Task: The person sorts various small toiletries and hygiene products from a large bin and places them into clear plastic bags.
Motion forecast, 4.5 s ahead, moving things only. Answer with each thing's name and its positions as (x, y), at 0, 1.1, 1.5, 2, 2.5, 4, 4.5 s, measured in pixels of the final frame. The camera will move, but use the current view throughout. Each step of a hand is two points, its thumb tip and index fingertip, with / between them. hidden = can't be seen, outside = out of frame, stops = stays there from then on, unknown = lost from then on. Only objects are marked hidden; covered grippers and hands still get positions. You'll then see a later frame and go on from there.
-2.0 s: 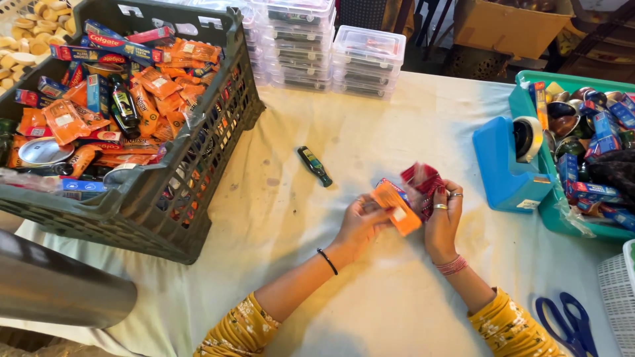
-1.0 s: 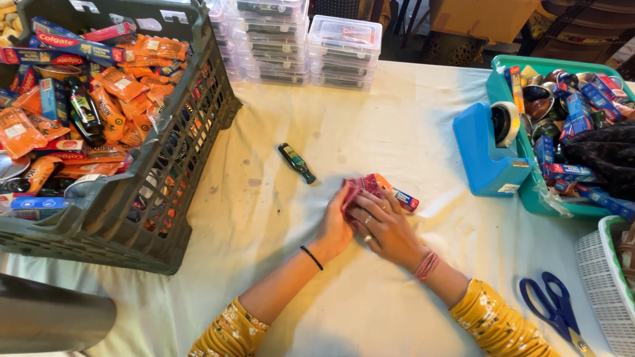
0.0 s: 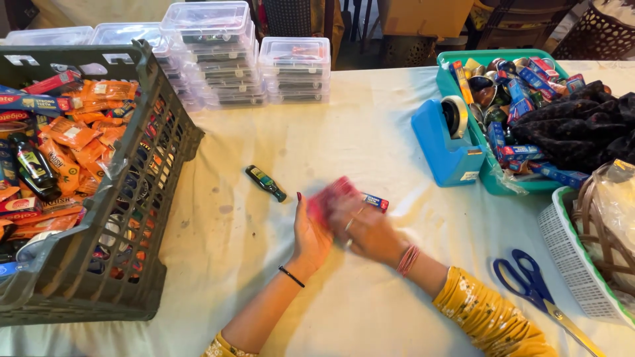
small orange soap packet: hidden (324, 215) (313, 215) (337, 226) (358, 212) (384, 195) (384, 195)
red patterned cloth: (331, 200) (326, 190) (324, 198) (337, 194) (358, 187) (335, 195) (341, 187)
small dark green bottle: (266, 183) (266, 183) (266, 183) (266, 183) (266, 183) (287, 179) (324, 201)
left hand: (298, 194)/(333, 185) (296, 191)/(325, 189) (297, 190)/(328, 184) (341, 213)/(342, 201) (358, 226)/(352, 200) (283, 204)/(282, 177) (314, 204)/(320, 192)
right hand: (343, 230)/(333, 218) (338, 217)/(333, 190) (336, 232)/(324, 213) (349, 205)/(342, 186) (373, 184)/(367, 180) (349, 206)/(341, 198) (354, 204)/(347, 189)

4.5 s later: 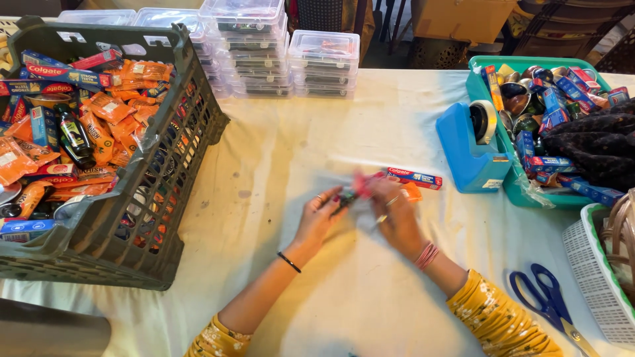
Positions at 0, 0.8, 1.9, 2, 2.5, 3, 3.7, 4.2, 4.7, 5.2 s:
red patterned cloth: (365, 184) (359, 189) (373, 189) (367, 192) (365, 176) (355, 183) (375, 189) (360, 178) (371, 188) (401, 195)
small dark green bottle: (344, 198) (344, 201) (359, 211) (358, 217) (352, 205) (343, 205) (359, 212) (353, 210) (360, 210) (387, 220)
left hand: (335, 200)/(341, 189) (331, 192)/(340, 189) (352, 206)/(363, 200) (354, 208)/(364, 203) (353, 212)/(359, 196) (347, 214)/(355, 193) (356, 228)/(369, 200) (355, 221)/(361, 196) (359, 222)/(366, 195) (382, 239)/(384, 208)
right hand: (376, 203)/(370, 187) (370, 202)/(365, 181) (384, 194)/(379, 179) (377, 199)/(373, 185) (380, 199)/(372, 180) (368, 217)/(353, 191) (389, 187)/(380, 185) (373, 206)/(363, 181) (384, 193)/(377, 179) (416, 179)/(402, 186)

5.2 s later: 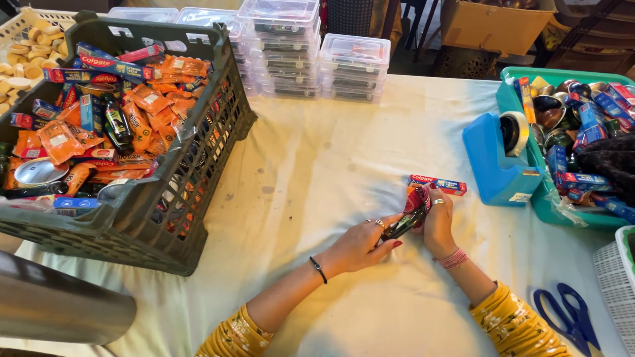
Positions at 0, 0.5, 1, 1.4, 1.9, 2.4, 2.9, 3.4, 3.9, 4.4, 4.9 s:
red patterned cloth: (418, 201) (418, 202) (398, 196) (403, 200) (378, 199) (370, 186) (386, 193) (399, 196) (399, 189) (370, 203) (381, 194)
small dark green bottle: (403, 225) (404, 226) (382, 215) (388, 220) (370, 223) (360, 210) (380, 218) (396, 222) (396, 218) (349, 185) (355, 200)
left hand: (396, 244)/(400, 213) (395, 245)/(403, 213) (391, 228)/(389, 205) (392, 234)/(386, 206) (369, 207)/(380, 200) (361, 201)/(372, 194) (386, 236)/(383, 202) (395, 238)/(382, 190) (389, 226)/(371, 185) (354, 197)/(352, 191) (355, 199)/(359, 191)
right hand: (434, 186)/(419, 192) (433, 183)/(417, 192) (402, 211)/(413, 187) (420, 191)/(407, 203) (382, 219)/(376, 193) (380, 221)/(369, 195) (398, 205)/(393, 185) (415, 194)/(404, 197) (419, 192)/(409, 189) (381, 223)/(376, 204) (384, 215)/(387, 197)

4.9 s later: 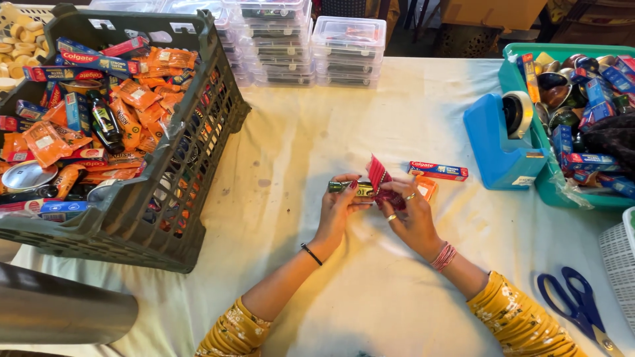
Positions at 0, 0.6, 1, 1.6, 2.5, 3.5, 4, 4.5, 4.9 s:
red patterned cloth: (380, 181) (374, 172) (373, 181) (371, 196) (434, 164) (484, 204) stops
small dark green bottle: (353, 188) (357, 194) (355, 192) (350, 190) (381, 201) (370, 208) stops
small Colgate toothpaste box: (438, 171) (438, 171) (438, 171) (438, 171) (421, 171) (394, 185) stops
left hand: (353, 187)/(357, 178) (359, 190)/(362, 190) (365, 194)/(370, 186) (348, 190)/(349, 183) (378, 209)/(372, 190) (408, 240)/(413, 220) stops
right hand: (383, 202)/(386, 184) (384, 201)/(378, 181) (380, 204)/(377, 177) (377, 208)/(378, 186) (443, 179)/(440, 173) outside outside outside outside

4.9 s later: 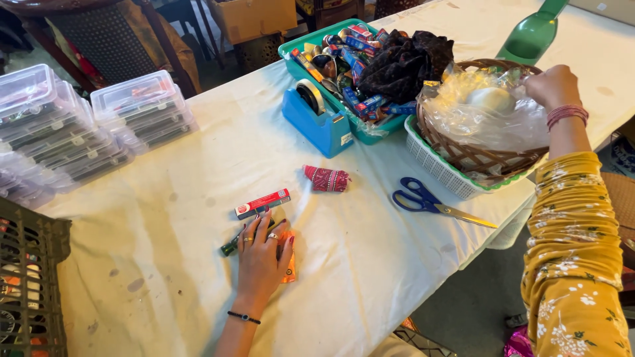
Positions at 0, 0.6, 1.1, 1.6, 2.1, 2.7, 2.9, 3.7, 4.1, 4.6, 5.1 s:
clear plastic bag: hidden (509, 82) (532, 65) (524, 41) (253, 197) (245, 208) (244, 208) (253, 211) (245, 207) (241, 205) (233, 205)
left hand: (290, 240)/(284, 224) (288, 241)/(283, 223) (288, 240)/(283, 222) (286, 239)/(280, 221) (268, 237)/(258, 227) (233, 224)/(236, 229) (217, 226)/(208, 224) (206, 228)/(205, 223) (223, 227)/(204, 212) (208, 223)/(213, 220) (197, 225)/(199, 219)
right hand: (523, 79)/(529, 88) (527, 79)/(524, 78) (569, 50)/(573, 50) (587, 6)/(570, 11) (270, 172)/(270, 166) (270, 192)/(269, 194) (271, 191)/(272, 186) (280, 175)/(277, 179) (274, 184)/(269, 183) (269, 205)/(257, 201) (265, 197)/(261, 201)

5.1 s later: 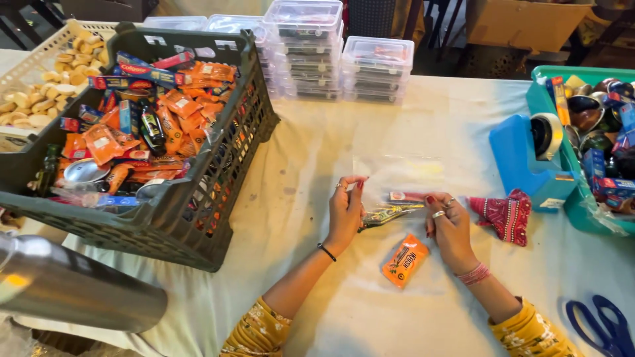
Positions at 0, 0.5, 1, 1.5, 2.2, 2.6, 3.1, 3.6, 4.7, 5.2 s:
small dark green bottle: (382, 217) (382, 217) (382, 217) (379, 231) (440, 198) (421, 202) (430, 199) (430, 203) (442, 184) (452, 187)
clear plastic bag: (397, 188) (396, 191) (393, 238) (347, 202) (383, 225) (391, 229) (392, 229) (393, 232) (395, 241) (394, 243)
left hand: (361, 184)/(365, 181) (347, 180)/(347, 176) (387, 216)/(392, 219) (363, 185)/(367, 192) (385, 218)/(379, 210) (384, 213)/(379, 197) (385, 210)/(390, 212) (384, 208)/(394, 209) (398, 229)/(395, 229) (397, 226)/(397, 229)
right hand: (428, 200)/(420, 201) (448, 193)/(443, 194) (424, 215)/(418, 214) (395, 233)/(391, 209) (437, 195)/(440, 189) (398, 223)/(422, 185) (419, 212)/(428, 188) (419, 211)/(425, 193) (446, 194)/(483, 172) (448, 195)/(475, 170)

